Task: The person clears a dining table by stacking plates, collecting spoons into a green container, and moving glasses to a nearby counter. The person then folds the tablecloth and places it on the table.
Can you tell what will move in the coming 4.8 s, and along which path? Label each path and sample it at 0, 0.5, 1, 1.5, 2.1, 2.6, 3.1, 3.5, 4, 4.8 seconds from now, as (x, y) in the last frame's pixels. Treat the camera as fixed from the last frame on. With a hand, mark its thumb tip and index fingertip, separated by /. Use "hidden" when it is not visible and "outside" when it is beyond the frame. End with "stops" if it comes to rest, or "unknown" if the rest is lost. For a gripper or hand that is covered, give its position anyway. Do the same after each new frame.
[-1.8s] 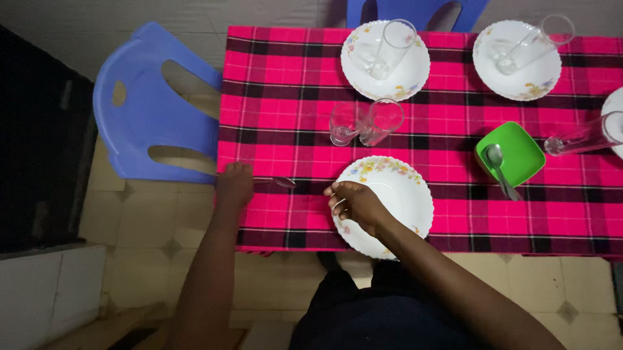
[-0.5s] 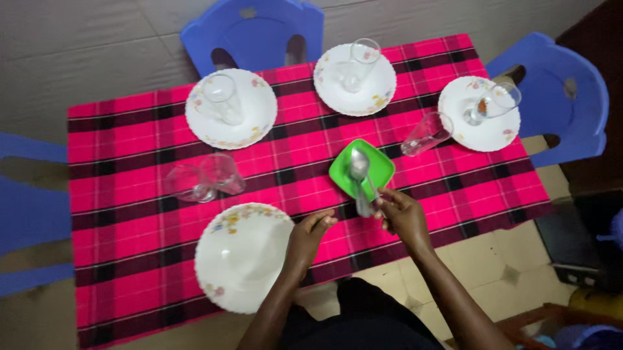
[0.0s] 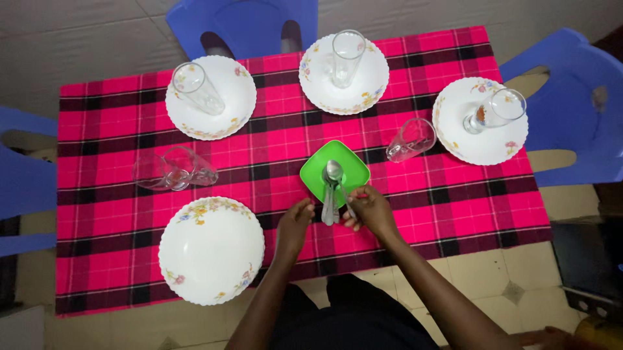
tall clear glass: (346, 59) (346, 59) (346, 59) (346, 59) (348, 45) (250, 133) (226, 158) (223, 149) stops
tall clear glass: (411, 141) (411, 141) (411, 141) (411, 141) (411, 141) (411, 141) (411, 141) (411, 141) (404, 137) (268, 115)
left hand: (310, 208)/(308, 201) (307, 202)/(302, 197) (292, 202)/(283, 195) (292, 189)/(285, 180) (285, 188)/(277, 181) (244, 192)/(236, 181) (225, 213)/(226, 201) (289, 209)/(283, 197) (317, 188)/(310, 180) (302, 203)/(288, 197)
right hand: (350, 199)/(351, 198) (366, 174)/(371, 169) (351, 110)/(361, 99) (331, 77)/(363, 54) (329, 60)/(363, 35) (245, 157)/(252, 116) (226, 181)/(235, 143) (281, 182)/(291, 145) (388, 157)/(432, 130) (266, 133)/(276, 94)

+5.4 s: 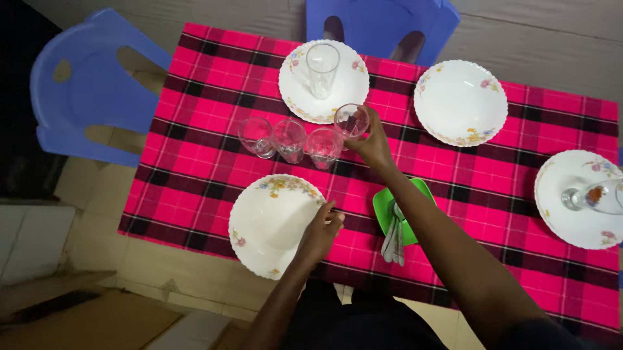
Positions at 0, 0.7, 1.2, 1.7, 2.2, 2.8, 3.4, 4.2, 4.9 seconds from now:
tall clear glass: (322, 70) (322, 70) (324, 67) (393, 87) (374, 135) (372, 142) stops
white floral plate: (460, 103) (460, 103) (460, 103) (460, 103) (460, 103) (451, 102) (469, 87) (272, 238) (271, 231)
left hand: (341, 216)/(333, 202) (320, 200)/(317, 189) (314, 200)/(309, 190) (330, 199)/(329, 188) (348, 202)/(347, 189) (365, 203)/(363, 191) (366, 206)/(362, 194) (215, 239)/(218, 225) (226, 242)/(221, 232)
right hand: (343, 142)/(361, 107) (356, 84)/(366, 48) (319, 82)/(329, 44) (393, 94)/(418, 58) (362, 150)/(378, 116) (460, 138)/(445, 145) (479, 129)/(477, 126) (318, 219)/(321, 213) (310, 221)/(320, 199)

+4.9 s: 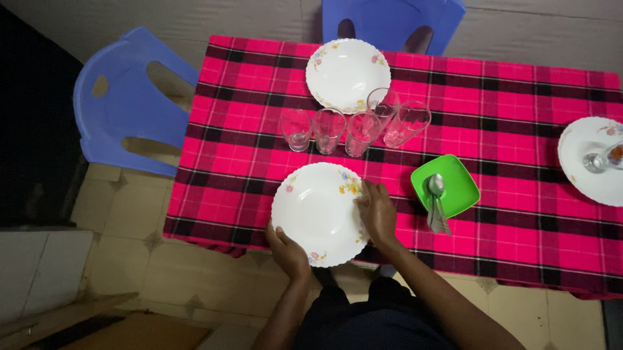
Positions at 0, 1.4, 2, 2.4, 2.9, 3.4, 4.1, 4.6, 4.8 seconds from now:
white floral plate: (348, 77) (348, 77) (348, 77) (348, 77) (360, 76) (410, 29) (348, 206) (317, 210) (328, 207)
left hand: (278, 228)/(271, 220) (290, 231)/(276, 219) (312, 195)/(297, 177) (348, 177)/(349, 163) (368, 178)/(372, 165) (348, 173)/(349, 161) (284, 176)/(297, 173) (268, 221)/(263, 208) (281, 216)/(269, 210)
right hand: (357, 202)/(365, 180) (367, 197)/(370, 176) (416, 148)/(417, 136) (436, 79)/(432, 86) (387, 84)/(389, 85) (441, 42)/(443, 33) (376, 164)/(371, 154) (358, 215)/(361, 205) (372, 206)/(372, 199)

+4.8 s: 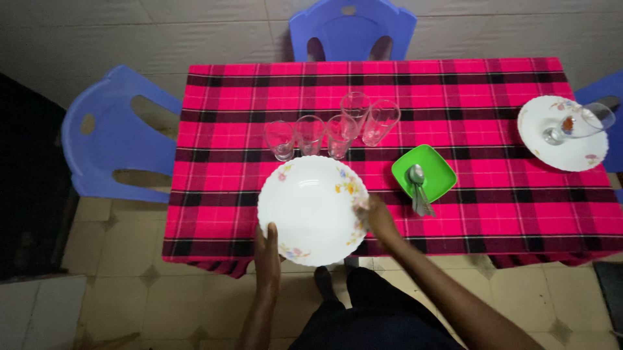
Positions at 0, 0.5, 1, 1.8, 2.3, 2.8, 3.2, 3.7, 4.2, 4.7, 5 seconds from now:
white floral plate: (313, 211) (319, 219) (322, 219) (324, 220) (324, 218) (319, 222) (316, 228) (431, 235) (516, 244) (495, 214) (489, 207)
left hand: (270, 226)/(259, 223) (274, 217)/(269, 211) (283, 229)/(277, 224) (287, 231)/(275, 223) (287, 228)/(271, 217) (284, 210)/(277, 210) (277, 214)/(273, 206) (382, 223)/(373, 211) (474, 239)/(463, 229) (467, 213)/(450, 208) (462, 208)/(443, 205)
right hand: (356, 207)/(356, 201) (354, 201)/(353, 197) (356, 200)/(363, 183) (354, 199)/(357, 182) (354, 198)/(361, 181) (352, 219)/(361, 212) (356, 225)/(368, 218) (481, 230)/(494, 218) (559, 235)/(563, 225) (527, 203)/(533, 193) (521, 195)/(526, 185)

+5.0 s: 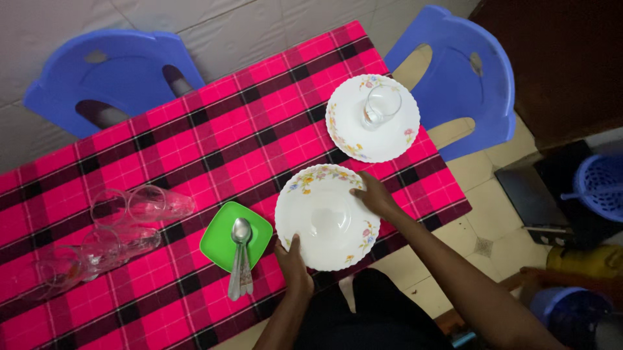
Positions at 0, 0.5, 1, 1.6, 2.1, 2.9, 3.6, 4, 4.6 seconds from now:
clear glass with orange print: (381, 106) (381, 106) (385, 100) (296, 130) (286, 137) stops
white floral plate: (327, 217) (333, 208) (337, 208) (337, 208) (337, 208) (337, 208) (337, 208) hidden hidden
white floral plate: (373, 118) (373, 118) (373, 118) (373, 118) (373, 118) (373, 116) (386, 163) (351, 199) (340, 223)
left hand: (296, 235)/(284, 233) (327, 229)/(289, 228) (354, 183)/(320, 172) (311, 211)/(278, 203) (301, 217)/(273, 207) (348, 188)/(332, 175) (353, 164)/(322, 153) (308, 214)/(297, 214) (285, 239)/(280, 234)
right hand: (351, 192)/(356, 175) (387, 143)/(398, 129) (389, 120)/(382, 78) (298, 145)/(287, 108) (287, 162)/(275, 113) (407, 112)/(410, 106) (393, 116)/(388, 100) (368, 162)/(356, 138) (363, 191)/(354, 173)

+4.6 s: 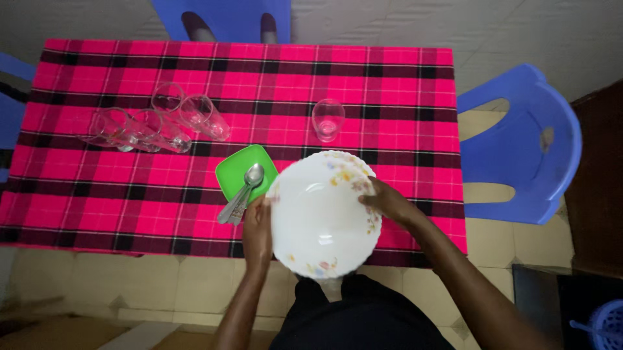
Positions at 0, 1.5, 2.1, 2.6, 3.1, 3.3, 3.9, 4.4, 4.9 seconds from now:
white floral plate: (323, 216) (332, 200) (331, 203) (327, 206) (325, 223) (300, 225) outside outside outside
left hand: (267, 199)/(267, 195) (289, 208)/(281, 187) (290, 211)/(278, 193) (285, 202)/(280, 197) (273, 236)/(259, 231) (236, 254)/(218, 243) outside outside outside
right hand: (358, 198)/(361, 180) (367, 181)/(373, 166) (361, 177)/(374, 165) (363, 191)/(360, 186) (357, 209)/(367, 188) (337, 202)/(347, 174) (90, 305)/(86, 270) outside outside

